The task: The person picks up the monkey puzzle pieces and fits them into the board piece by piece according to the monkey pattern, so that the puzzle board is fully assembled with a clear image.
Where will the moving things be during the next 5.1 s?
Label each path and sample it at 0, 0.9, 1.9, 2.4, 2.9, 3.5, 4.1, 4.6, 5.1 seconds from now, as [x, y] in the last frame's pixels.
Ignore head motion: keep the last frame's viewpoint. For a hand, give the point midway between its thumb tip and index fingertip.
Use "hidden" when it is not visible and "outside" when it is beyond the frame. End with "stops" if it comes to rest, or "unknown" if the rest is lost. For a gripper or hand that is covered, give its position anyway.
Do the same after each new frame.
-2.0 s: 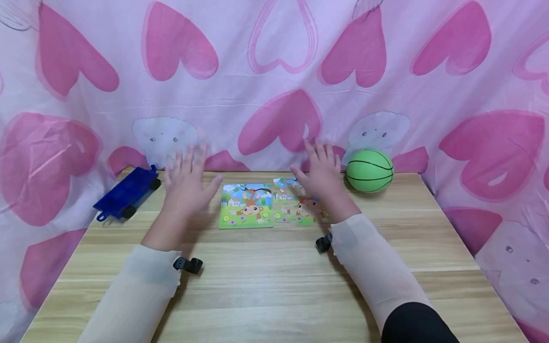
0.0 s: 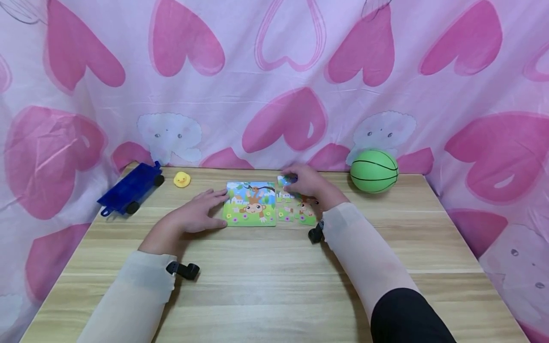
sky and cloud corner puzzle piece: [284, 181] [274, 178] [234, 186] stops
right hand: [282, 181] [273, 176] [237, 187] [234, 189] [233, 189] [231, 186] [278, 165] [303, 170] [304, 180]

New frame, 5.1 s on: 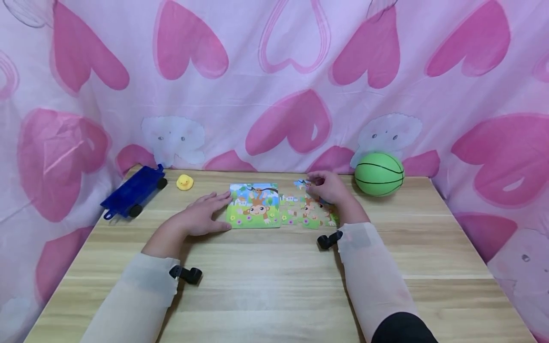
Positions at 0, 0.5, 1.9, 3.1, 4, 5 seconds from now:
blue puzzle piece with leafy branch: [302, 184] [302, 184] [278, 179] [255, 189] stops
right hand: [308, 182] [307, 183] [280, 176] [253, 186] [254, 191] [253, 191]

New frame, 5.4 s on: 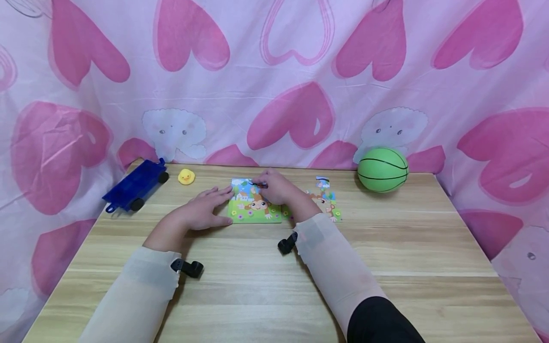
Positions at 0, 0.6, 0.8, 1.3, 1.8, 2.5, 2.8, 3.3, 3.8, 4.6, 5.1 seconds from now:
blue corner puzzle piece with dark branch: [323, 182] [323, 182] [323, 182] [323, 182] [324, 181] [324, 181] [324, 179] [305, 179] [275, 176] [271, 184] [272, 186]
right hand: [254, 185] [267, 171] [293, 170] [323, 176] [324, 182] [324, 182] [324, 179] [304, 174] [274, 171] [268, 184] [269, 186]

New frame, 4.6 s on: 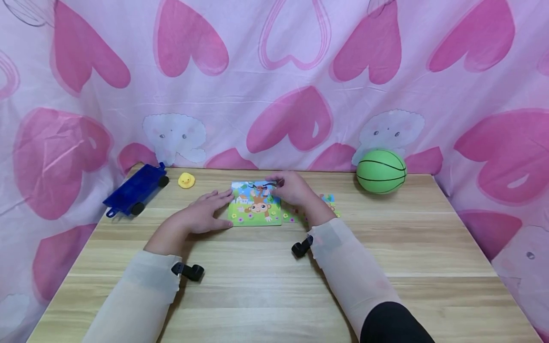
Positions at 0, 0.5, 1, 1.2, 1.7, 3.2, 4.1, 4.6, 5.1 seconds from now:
puzzle piece with small white house: hidden hidden hidden hidden hidden [291, 196] [264, 193] [240, 193] [241, 196]
right hand: [268, 186] [269, 189] [268, 190] [268, 190] [267, 192] [292, 197] [268, 188] [241, 188] [242, 197]

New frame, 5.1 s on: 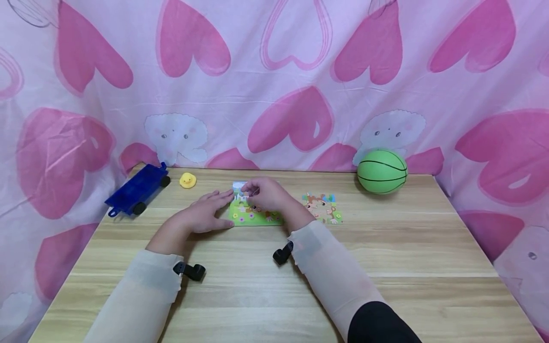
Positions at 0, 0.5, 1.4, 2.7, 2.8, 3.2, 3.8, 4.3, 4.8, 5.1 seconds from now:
monkey face puzzle piece: [312, 200] [312, 200] [312, 200] [312, 200] [312, 200] [312, 200] [312, 200] [311, 199] [308, 194] [297, 193]
right hand: [243, 197] [242, 203] [241, 202] [310, 186] [311, 189] [312, 199] [311, 201] [312, 198] [308, 190] [296, 186]

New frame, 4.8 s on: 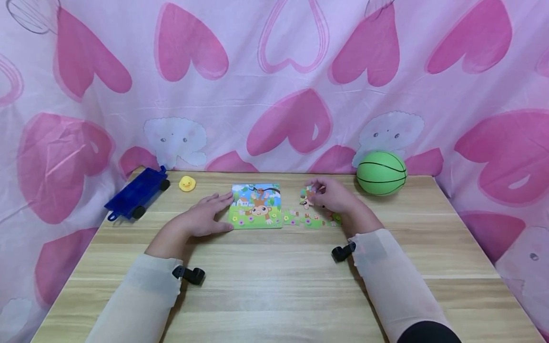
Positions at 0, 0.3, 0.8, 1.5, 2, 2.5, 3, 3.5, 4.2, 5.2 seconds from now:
monkey face puzzle piece: [307, 196] [296, 195] [264, 199] [258, 202] stops
right hand: [308, 192] [296, 188] [261, 193] [253, 197] [253, 200] [253, 205] [254, 201] [278, 185] [331, 195] [331, 200]

